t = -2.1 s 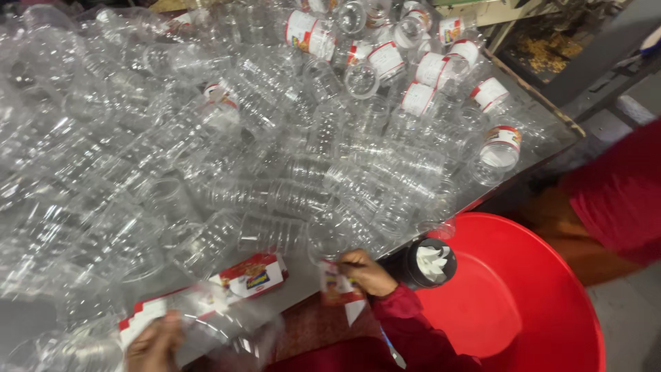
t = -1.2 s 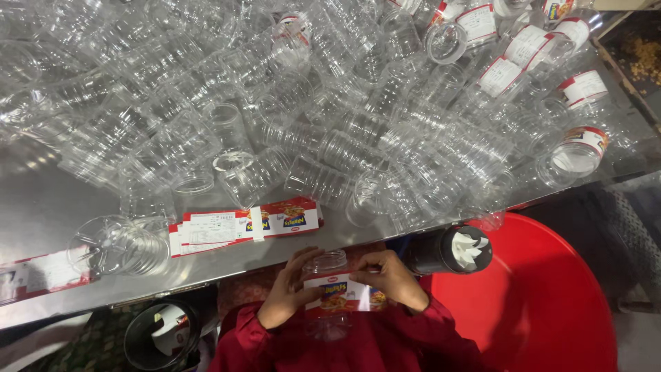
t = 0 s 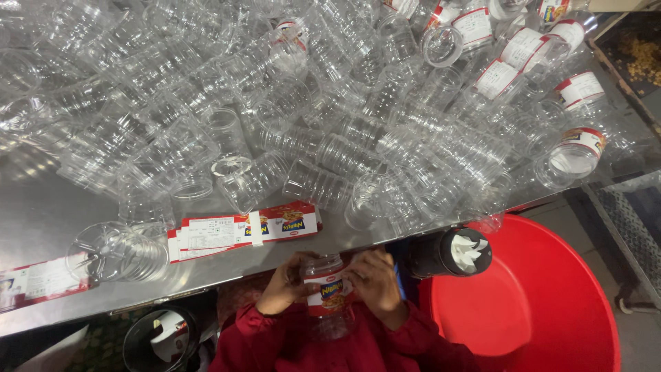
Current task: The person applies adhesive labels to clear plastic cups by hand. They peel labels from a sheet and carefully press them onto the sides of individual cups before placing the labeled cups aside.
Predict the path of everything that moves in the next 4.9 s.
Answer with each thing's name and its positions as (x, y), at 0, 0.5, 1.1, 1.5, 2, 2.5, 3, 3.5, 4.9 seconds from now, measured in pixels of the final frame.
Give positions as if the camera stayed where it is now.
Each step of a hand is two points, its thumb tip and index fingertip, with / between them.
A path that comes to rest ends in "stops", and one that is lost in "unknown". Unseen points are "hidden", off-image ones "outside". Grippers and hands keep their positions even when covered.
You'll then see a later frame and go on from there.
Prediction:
clear plastic jar: (328, 296) (317, 262) (305, 253) (311, 255) (415, 92) (438, 107) stops
red and white label: (330, 290) (300, 251) (305, 253) (309, 256) (408, 90) (439, 107) stops
red and white label: hidden hidden hidden hidden hidden (288, 220) (322, 224) (325, 262) (287, 257)
left hand: (320, 288)/(319, 255) (277, 254)/(283, 256) (283, 267)/(289, 265) (295, 272)/(289, 281) (284, 238)/(273, 216) (286, 232)/(289, 227) (297, 224)/(306, 220) (316, 276)/(313, 269) (271, 262)/(259, 230)
right hand: (346, 274)/(348, 267) (341, 282)/(336, 249) (330, 274)/(327, 262) (322, 254)/(335, 230) (393, 148)/(419, 109) (347, 219)/(345, 211) (349, 208)/(346, 196) (322, 257)/(326, 249) (327, 267)/(326, 243)

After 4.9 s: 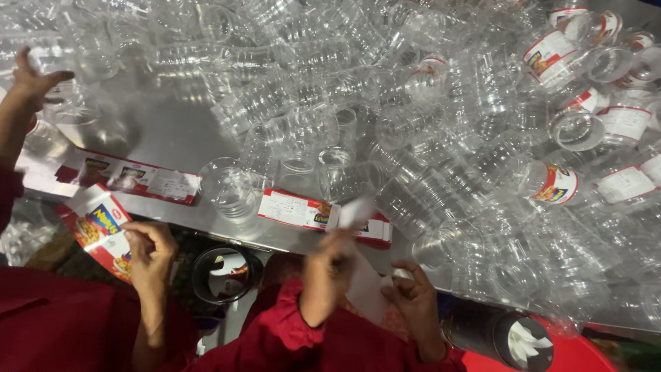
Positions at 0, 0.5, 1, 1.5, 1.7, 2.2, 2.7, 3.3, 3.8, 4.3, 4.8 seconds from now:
clear plastic jar: (407, 209) (407, 209) (407, 209) (407, 209) (407, 209) (407, 209) (407, 209) (407, 209) (407, 209) (404, 211) (385, 198)
red and white label: (359, 263) (386, 252) (378, 256) (373, 251) (377, 253) (388, 267) (382, 277) (402, 330) (405, 288) (420, 339) (432, 320)
left hand: (349, 261)/(354, 228) (383, 287)/(384, 244) (383, 282)/(373, 243) (382, 285)/(370, 244) (384, 289)/(374, 247) (379, 295)/(380, 256) (352, 275)/(368, 248) (367, 318)/(396, 319) (379, 286)/(404, 270) (399, 230)/(430, 206) (400, 229)/(371, 181)
right hand: (387, 291)/(394, 268) (385, 293)/(389, 280) (394, 285)/(394, 273) (401, 288)/(394, 279) (400, 286)/(396, 284) (467, 285)/(457, 299) (543, 330)/(542, 334) (483, 327)/(477, 311) (396, 330)/(406, 302) (443, 323)/(437, 321) (455, 308)/(449, 307)

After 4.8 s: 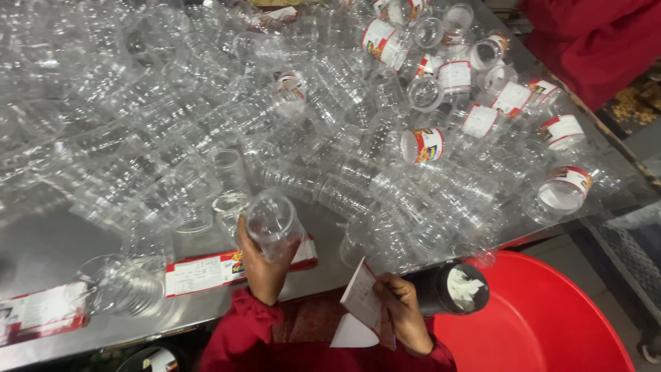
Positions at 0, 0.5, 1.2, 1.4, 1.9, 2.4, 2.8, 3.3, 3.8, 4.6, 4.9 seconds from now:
clear plastic jar: (273, 223) (251, 244) (251, 244) (251, 244) (289, 323) (303, 354) (302, 354) (301, 353) (301, 345) (288, 298) (286, 299)
red and white label: (364, 308) (357, 294) (326, 314) (350, 312) (364, 325) (315, 358) (314, 355) (310, 352) (300, 327) (289, 300) (286, 299)
left hand: (301, 243)/(252, 214) (323, 345)/(321, 325) (304, 346)/(301, 328) (279, 287)/(245, 241) (288, 298)/(271, 274) (295, 358)/(294, 309) (297, 351)/(294, 311) (295, 348)/(293, 310) (271, 317)/(273, 321) (265, 316)/(271, 324) (271, 319)/(271, 328)
right hand: (377, 287)/(371, 289) (371, 284)/(371, 282) (326, 335)/(321, 325) (362, 294)/(357, 290) (373, 305)/(373, 305) (322, 337)/(328, 336) (317, 333)/(322, 329) (312, 331)/(319, 322) (336, 332)/(314, 309) (307, 317)/(306, 302) (301, 304)/(302, 291)

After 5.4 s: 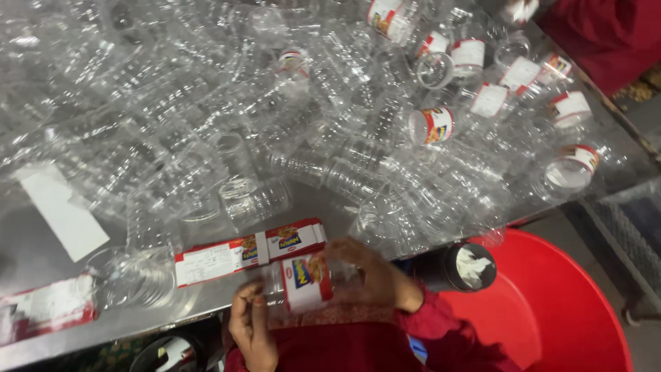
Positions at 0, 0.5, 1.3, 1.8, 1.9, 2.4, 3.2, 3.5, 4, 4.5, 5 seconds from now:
clear plastic jar: (312, 281) (401, 90) stops
red and white label: (307, 281) (401, 94) stops
red and white label: hidden hidden (296, 254) (296, 254) (296, 255) (337, 173) (282, 284) (283, 291) (289, 280) (311, 267) (299, 265)
banded stack of labels: (250, 252) (250, 252) (251, 265) (251, 265) (251, 267) (249, 258) stops
left hand: (261, 297)/(263, 288) (298, 266)/(280, 228) (291, 274)/(289, 235) (286, 274)/(289, 235) (287, 276)/(288, 235) (279, 259)/(262, 222) (314, 301)/(310, 295) (317, 299)/(316, 289) (278, 288)/(263, 270) (316, 303)/(299, 256) (317, 297)/(292, 264)
right hand: (334, 298)/(325, 251) (341, 228)/(325, 212) (314, 265)/(312, 258) (316, 259)/(315, 253) (316, 258)/(314, 252) (393, 180)/(391, 175) (323, 299)/(318, 289) (329, 278)/(331, 281) (317, 318)/(309, 291) (317, 307)/(328, 284) (324, 297)/(321, 288)

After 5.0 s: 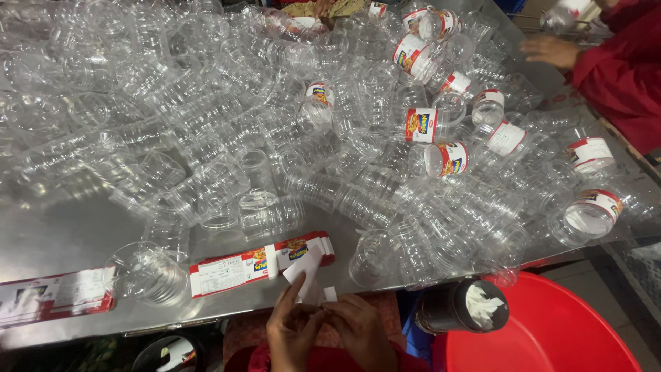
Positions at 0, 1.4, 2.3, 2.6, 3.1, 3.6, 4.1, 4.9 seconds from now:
clear plastic jar: (148, 273) (148, 273) (148, 273) (148, 273) (148, 273) (147, 277) (252, 270) (317, 339)
red and white label: (308, 279) (313, 284) (331, 305) (330, 306) (364, 360) (367, 331) (383, 314) (368, 341)
left hand: (322, 314)/(301, 277) (298, 316)/(288, 273) (298, 316)/(309, 275) (298, 315)/(308, 275) outside/(362, 357) (130, 272)/(100, 277) (281, 298)/(275, 274) (298, 321)/(303, 293)
right hand: (329, 314)/(327, 304) (511, 279)/(511, 279) (481, 290)/(484, 288) (482, 297)/(476, 285) (367, 343)/(351, 336) (368, 300)/(364, 309) (388, 291)/(378, 288) (375, 320)/(373, 322)

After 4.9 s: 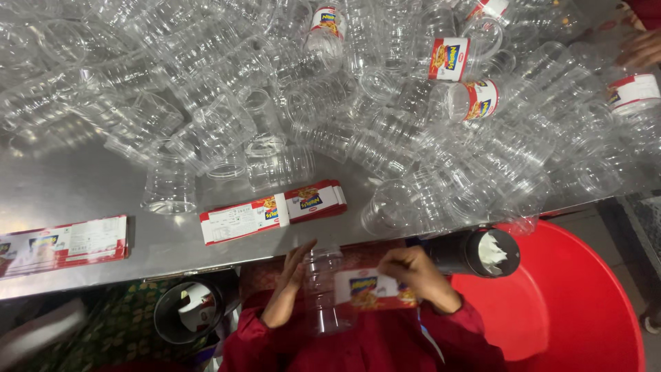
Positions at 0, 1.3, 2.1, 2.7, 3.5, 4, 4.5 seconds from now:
clear plastic jar: (326, 290) (329, 298) (315, 227) (319, 240) (326, 239) outside outside
red and white label: (376, 289) (341, 290) (317, 242) (317, 238) (321, 239) outside outside
left hand: (306, 271)/(310, 243) (322, 286)/(322, 252) (273, 240)/(284, 249) (294, 255)/(300, 259) (268, 249)/(261, 239) (354, 247)/(332, 211) (407, 217)/(413, 194)
right hand: (384, 269)/(381, 270) (345, 271)/(349, 266) (335, 269)/(342, 243) (343, 255)/(337, 242) (349, 252)/(348, 205) (464, 186)/(510, 137) (450, 217)/(511, 186)

